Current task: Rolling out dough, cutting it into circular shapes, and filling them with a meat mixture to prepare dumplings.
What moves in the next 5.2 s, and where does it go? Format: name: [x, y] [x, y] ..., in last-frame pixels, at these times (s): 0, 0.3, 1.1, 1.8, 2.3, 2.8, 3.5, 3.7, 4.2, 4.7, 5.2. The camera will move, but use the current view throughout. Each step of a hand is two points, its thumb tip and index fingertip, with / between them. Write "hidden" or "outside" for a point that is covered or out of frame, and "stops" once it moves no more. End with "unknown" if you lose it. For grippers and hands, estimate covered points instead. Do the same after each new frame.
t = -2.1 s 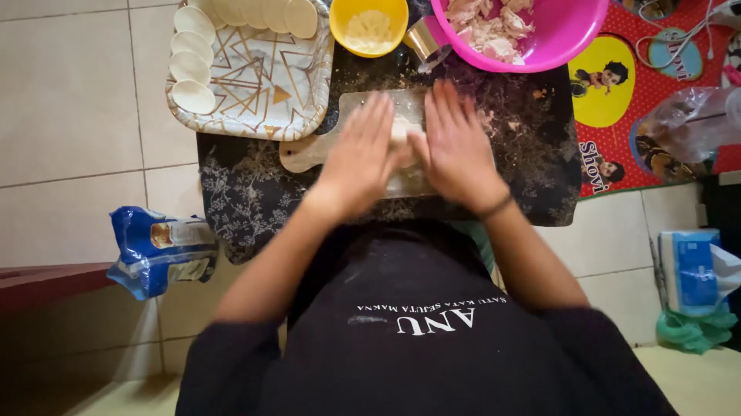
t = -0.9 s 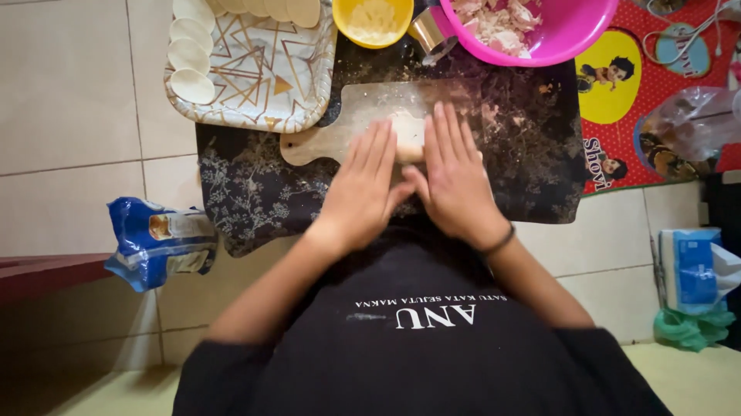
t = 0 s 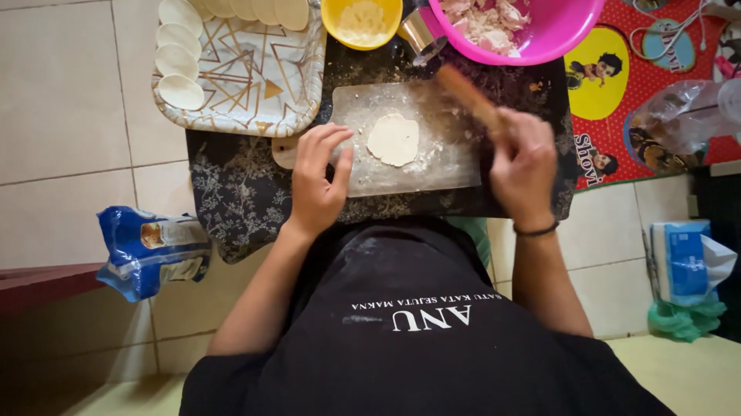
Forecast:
wooden rolling pin: [477, 104] [495, 91] [505, 90] stops
round metal cutter: [423, 35] [423, 35] [408, 42] [390, 133] [394, 132] [399, 134] [388, 138] stops
left hand: [352, 149]/[354, 130] [361, 155]/[361, 135] [360, 160]/[360, 144] [414, 157]/[385, 99] [415, 158]/[391, 106] [417, 162]/[390, 101] [410, 154]/[395, 117] [406, 153]/[393, 119] [395, 147]/[385, 123] [388, 140]/[383, 127] [390, 153]/[378, 103]
right hand: [497, 137]/[496, 115] [508, 114]/[512, 94] [425, 62]/[430, 31] [414, 124]/[412, 115] [422, 122]/[416, 115] [417, 121]/[413, 110] [372, 129]/[395, 112] [374, 128]/[396, 114] [372, 131]/[389, 116] [372, 133]/[389, 120] [371, 136]/[383, 119]

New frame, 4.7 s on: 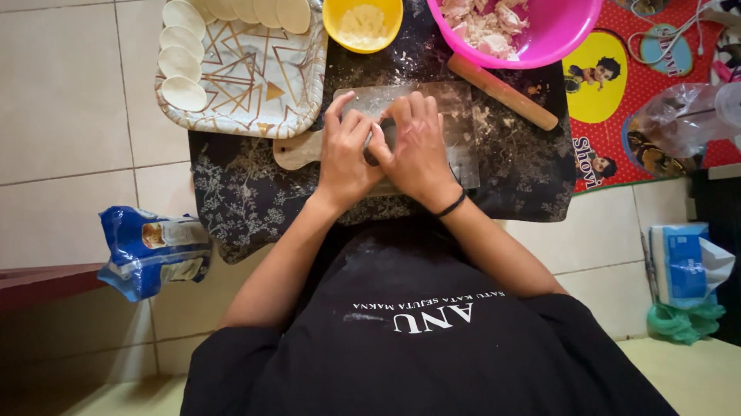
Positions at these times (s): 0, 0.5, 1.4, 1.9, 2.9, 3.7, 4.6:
round metal cutter: [382, 139] [382, 138] [382, 137] [385, 140] [399, 140] [400, 52] [401, 54]
left hand: [387, 141]/[382, 128] [388, 154]/[377, 104] [383, 144]/[379, 102] [397, 159]/[379, 104] [410, 166]/[374, 95] [362, 140]/[372, 106] [365, 139]/[364, 107]
right hand: [371, 134]/[387, 121] [369, 137]/[382, 120] [368, 135]/[382, 121] [371, 141]/[381, 128] [394, 169]/[391, 104] [392, 74]/[396, 25] [407, 123]/[409, 115]

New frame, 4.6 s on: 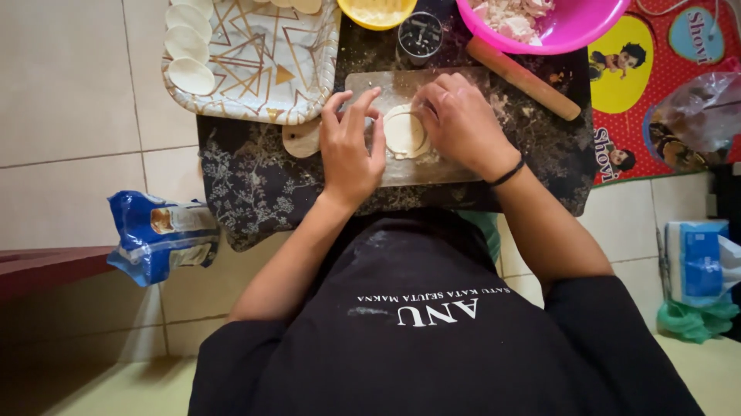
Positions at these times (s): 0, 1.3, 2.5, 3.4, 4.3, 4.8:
flat round dough wrapper: [404, 132] [401, 134] [399, 127] [311, 86] [187, 72] [187, 59]
left hand: [376, 125]/[377, 91] [406, 151]/[394, 115] [406, 135]/[394, 127] [307, 87]/[301, 81] [170, 64]/[163, 51] [236, 69]/[232, 56]
right hand: [420, 110]/[423, 101] [416, 136]/[412, 116] [408, 130]/[415, 122] [330, 86]/[328, 74] [203, 62]/[201, 57] [280, 43]/[265, 24]

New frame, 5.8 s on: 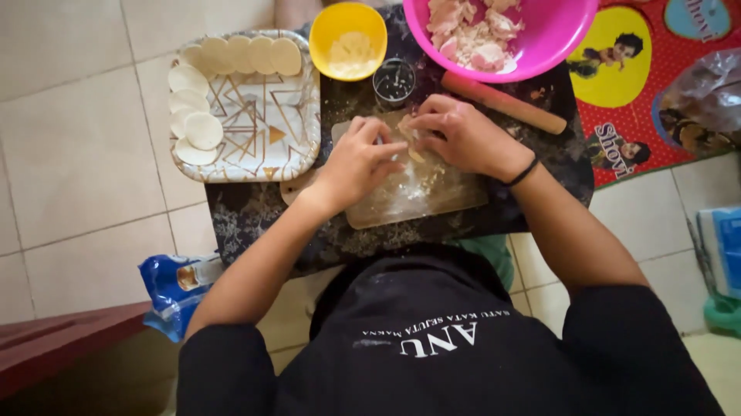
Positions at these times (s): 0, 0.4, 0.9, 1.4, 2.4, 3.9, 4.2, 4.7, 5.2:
dough scrap strip: [410, 127] [399, 121] [385, 106] hidden hidden hidden hidden hidden hidden
small dough lump: hidden hidden hidden hidden hidden [511, 14] [508, 15] [540, 6] [525, 10]
left hand: [402, 168]/[406, 152] [398, 156]/[401, 150] [365, 155]/[371, 143] [379, 166]/[399, 136] [406, 146]/[412, 127] [501, 36]/[504, 11] [503, 31]/[506, 13] [507, 14]/outside [504, 21]/outside
right hand: [416, 152]/[413, 132] [411, 157]/[403, 138] [402, 124]/[392, 130] [505, 47]/[499, 32] [486, 74]/[481, 75] [505, 28]/[512, 11] [503, 23]/[513, 24] [528, 34]/outside [522, 23]/[519, 8]

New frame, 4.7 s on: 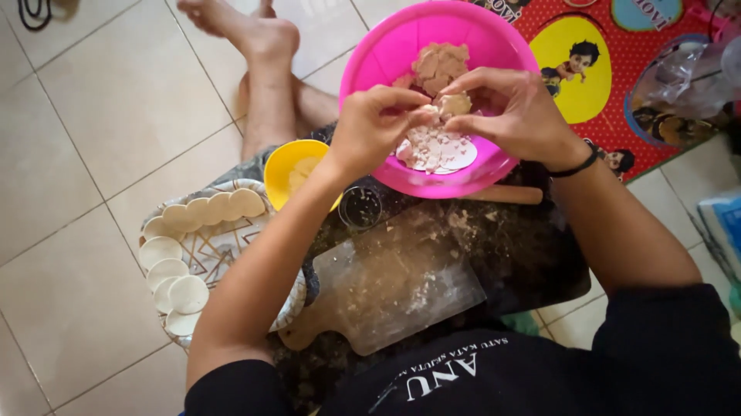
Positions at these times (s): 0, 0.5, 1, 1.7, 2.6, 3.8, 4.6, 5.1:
small dough lump: [453, 105] [441, 110] [447, 100] [451, 115] hidden [426, 97] [426, 109] [426, 120]
left hand: [425, 120]/[423, 102] [425, 125]/[424, 99] [427, 132]/[426, 101] [433, 139]/[425, 105] [394, 94]/[404, 62] [426, 114]/[420, 89] [417, 113]/[418, 107] [434, 125]/[404, 67]
right hand: [452, 130]/[444, 93] [444, 119]/[436, 108] [449, 119]/[436, 85] [453, 115]/[451, 107] [440, 132]/[429, 129] [430, 106]/[419, 96] [438, 98]/[412, 95] [428, 121]/[417, 114]

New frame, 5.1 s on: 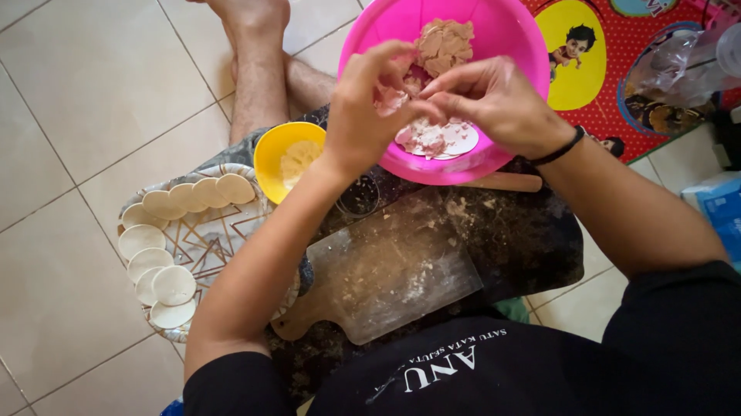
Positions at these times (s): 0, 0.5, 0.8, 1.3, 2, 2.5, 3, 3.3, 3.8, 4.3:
small dough lump: [431, 104] hidden hidden hidden [468, 75] [473, 75] [454, 109] [442, 157] [437, 223] [436, 231]
left hand: [439, 110]/[410, 47] [416, 70]/[410, 51] [421, 78]/[415, 65] [420, 91]/[416, 87] [421, 138]/[425, 109] [434, 137]/[435, 111] [440, 133]/[437, 115] [422, 178]/[423, 175] [436, 234]/[423, 220] [437, 235]/[430, 225]
right hand: [433, 105]/[421, 97] [440, 90]/[433, 75] [457, 75]/[444, 76] [453, 97]/[444, 97] [459, 78]/[449, 75] [466, 102]/[455, 70] [446, 124]/[413, 80] [456, 176]/[420, 136] [440, 228]/[433, 210] [444, 231]/[440, 233]

